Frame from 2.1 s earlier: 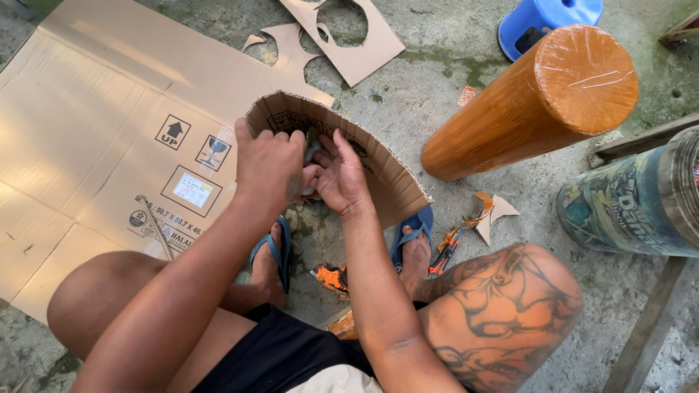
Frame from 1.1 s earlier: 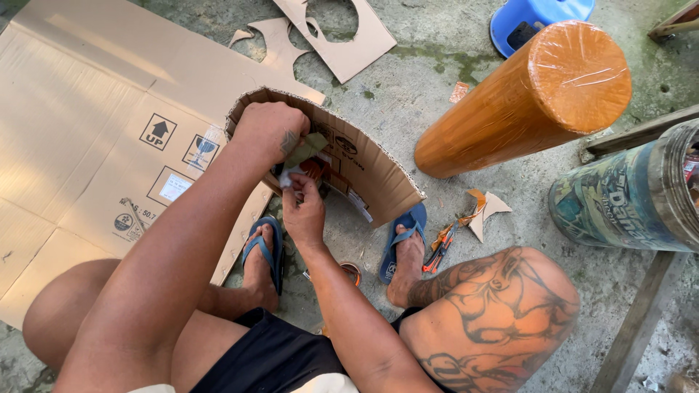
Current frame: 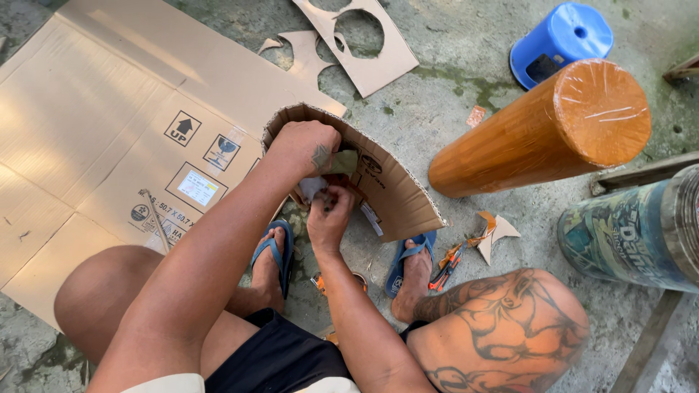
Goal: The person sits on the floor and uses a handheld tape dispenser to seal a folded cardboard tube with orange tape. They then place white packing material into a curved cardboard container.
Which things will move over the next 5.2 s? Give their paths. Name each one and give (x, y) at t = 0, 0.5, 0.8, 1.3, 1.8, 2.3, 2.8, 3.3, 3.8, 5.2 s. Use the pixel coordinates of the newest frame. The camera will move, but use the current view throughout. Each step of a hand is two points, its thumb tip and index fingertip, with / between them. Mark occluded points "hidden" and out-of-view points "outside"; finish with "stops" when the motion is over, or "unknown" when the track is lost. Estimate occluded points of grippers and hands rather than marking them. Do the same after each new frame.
curved cardboard sleeve: (360, 169) (360, 169) (369, 171) (361, 168) (367, 169) (364, 170) (377, 168) (381, 194) (377, 193) (388, 186)
dark green leafy plant: (339, 166) (338, 187) (338, 187) (342, 181) (346, 180) (344, 181) (357, 186) (363, 208) (364, 204) hidden
left hand: (318, 159)/(323, 157) (325, 153)/(326, 154) (337, 129)/(334, 127) (255, 185)/(250, 181) (325, 212)/(271, 182) (318, 212)/(286, 166) (339, 219)/(301, 186) (346, 232)/(305, 200) (344, 234)/(311, 205) (358, 217)/(362, 214)
right hand: (317, 194)/(328, 186) (316, 191)/(319, 187) (318, 194)/(320, 193) (334, 204)/(340, 202) (358, 213)/(371, 211) (387, 219)/(411, 224) (425, 206)/(426, 206) (357, 237)/(358, 232) (359, 221)/(359, 209) (335, 233)/(339, 220)

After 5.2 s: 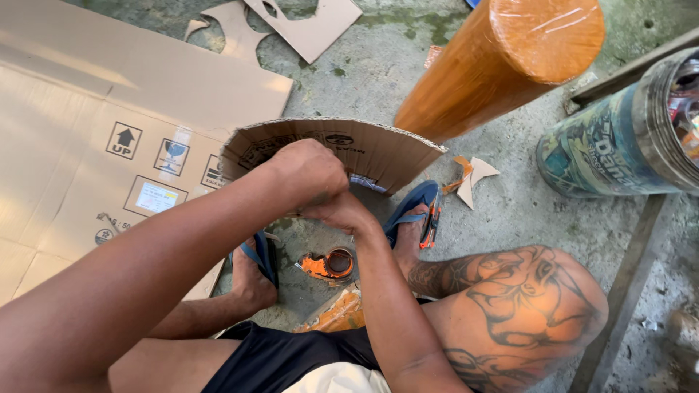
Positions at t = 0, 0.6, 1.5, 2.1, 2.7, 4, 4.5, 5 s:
curved cardboard sleeve: (344, 155) (342, 155) (347, 154) (336, 153) (334, 154) (342, 158) (340, 153) (327, 160)
dark green leafy plant: hidden (300, 194) (320, 164) (326, 165) (318, 168) (325, 175) stops
left hand: (314, 195)/(319, 191) (281, 178)/(277, 176) (274, 171)/(276, 164) (290, 198)/(289, 185) (274, 190)/(282, 188) (294, 219)/(255, 193) (304, 223)/(268, 188) (184, 223)/(167, 208)
right hand: (303, 214)/(306, 201) (309, 212)/(310, 194) (294, 209)/(296, 203) (295, 205)/(293, 196) (307, 216)/(299, 206) (325, 196)/(324, 188) (315, 199)/(316, 187) (333, 210)/(332, 209)

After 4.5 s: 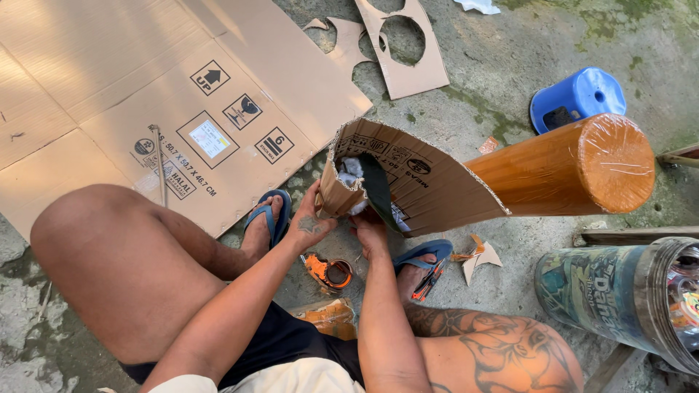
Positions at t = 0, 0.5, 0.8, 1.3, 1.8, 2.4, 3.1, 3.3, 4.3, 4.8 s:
clear plastic bag of white stuffing: hidden hidden hidden outside outside outside outside outside (159, 127) (172, 125)
left hand: (335, 222)/(320, 178) (265, 169)/(250, 150) outside (63, 339)/(61, 343) outside outside outside outside unknown
right hand: (350, 208)/(354, 199) (355, 225)/(353, 225) (318, 213)/(316, 212) (296, 237)/(299, 229) (222, 161)/(221, 153) outside outside outside (180, 185)/(153, 153) (203, 185)/(200, 160)

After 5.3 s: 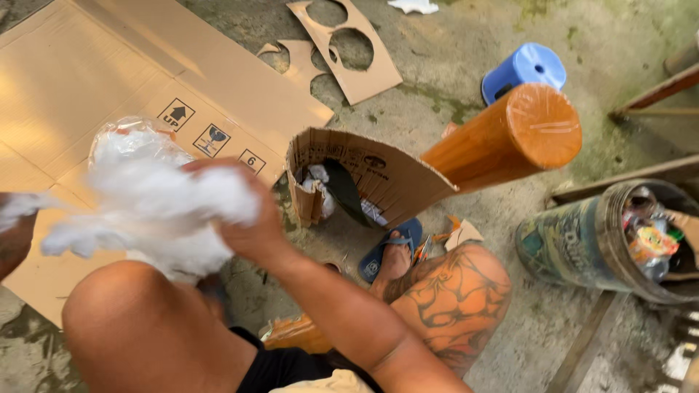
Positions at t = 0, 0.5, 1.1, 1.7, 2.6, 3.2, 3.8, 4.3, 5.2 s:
wad of white stuffing: (175, 202) (495, 166) (450, 253) (343, 245) (304, 208) (316, 217) (269, 231) (187, 231) (346, 259)
left hand: (73, 217)/(23, 185) (334, 295)/(334, 281) (324, 346)/(333, 321) (314, 287)/(317, 279) (303, 258)/(286, 246) (319, 256)/(320, 247) (272, 245)/(268, 249) (194, 260)/(218, 252) (330, 265)/(327, 281)
right hand: (192, 205)/(186, 178) (495, 178)/(520, 150) (462, 261)/(471, 242) (366, 255)/(359, 252) (316, 192)/(308, 186) (340, 258)/(324, 235) (335, 178)/(342, 174) (322, 181)/(309, 165) (376, 265)/(371, 268)

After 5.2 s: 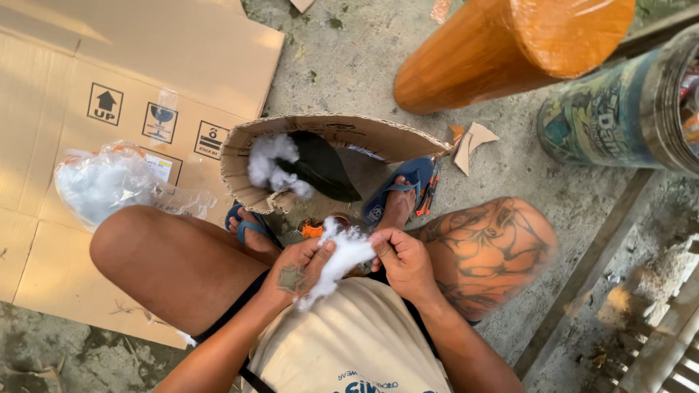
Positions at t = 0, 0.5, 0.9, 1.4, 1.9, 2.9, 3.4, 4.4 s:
dark green leafy plant: (321, 166) (321, 166) (338, 175) (333, 182) (313, 190) (309, 142) (311, 154) (314, 166)
wad of white stuffing: (339, 259) (195, 233) (303, 196) (303, 193) (298, 179) (288, 146) (288, 146) hidden
small tuft of white stuffing: hidden (340, 249) (312, 206) (318, 210) (325, 214) (307, 184) (312, 154) (310, 159)
left hand: (330, 247)/(332, 260) (198, 231)/(183, 186) (316, 180)/(334, 155) (321, 158)/(356, 147) (289, 168)/(291, 164) (295, 198)/(308, 200) (294, 216)/(299, 212) (289, 187)/(298, 180)
right hand: (376, 239)/(371, 241) (348, 229)/(343, 225) (325, 181)/(313, 184) (317, 190)/(315, 180) (334, 198)/(321, 180) (308, 167)/(303, 154) (318, 159)/(317, 145) (325, 158)/(324, 151)

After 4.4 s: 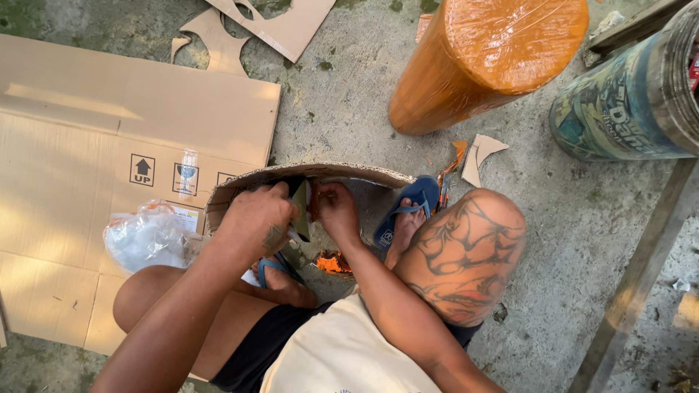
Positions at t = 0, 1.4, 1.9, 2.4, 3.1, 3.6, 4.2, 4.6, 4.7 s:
dark green leafy plant: (298, 207) (293, 201) (290, 200) (294, 194) (299, 195) (299, 188) (313, 195) (318, 216) (309, 218)
small tuft of white stuffing: (309, 196) (320, 196) (334, 199) (310, 217) (320, 210) (321, 202) (333, 189) (325, 209) (324, 212)
left hand: (280, 229)/(289, 221) (296, 202)/(284, 189) (276, 188)/(283, 175) (290, 202)/(286, 173) (273, 210)/(268, 210) (286, 214)/(283, 217) (308, 204)/(308, 210) (304, 220)/(307, 229) (301, 221)/(304, 230)
right hand: (322, 193)/(322, 187) (310, 211)/(314, 197) (335, 198)/(347, 187) (300, 231)/(311, 215) (337, 196)/(322, 190) (335, 181)/(313, 178) (335, 186)/(311, 186) (332, 193)/(314, 193) (329, 195)/(313, 195)

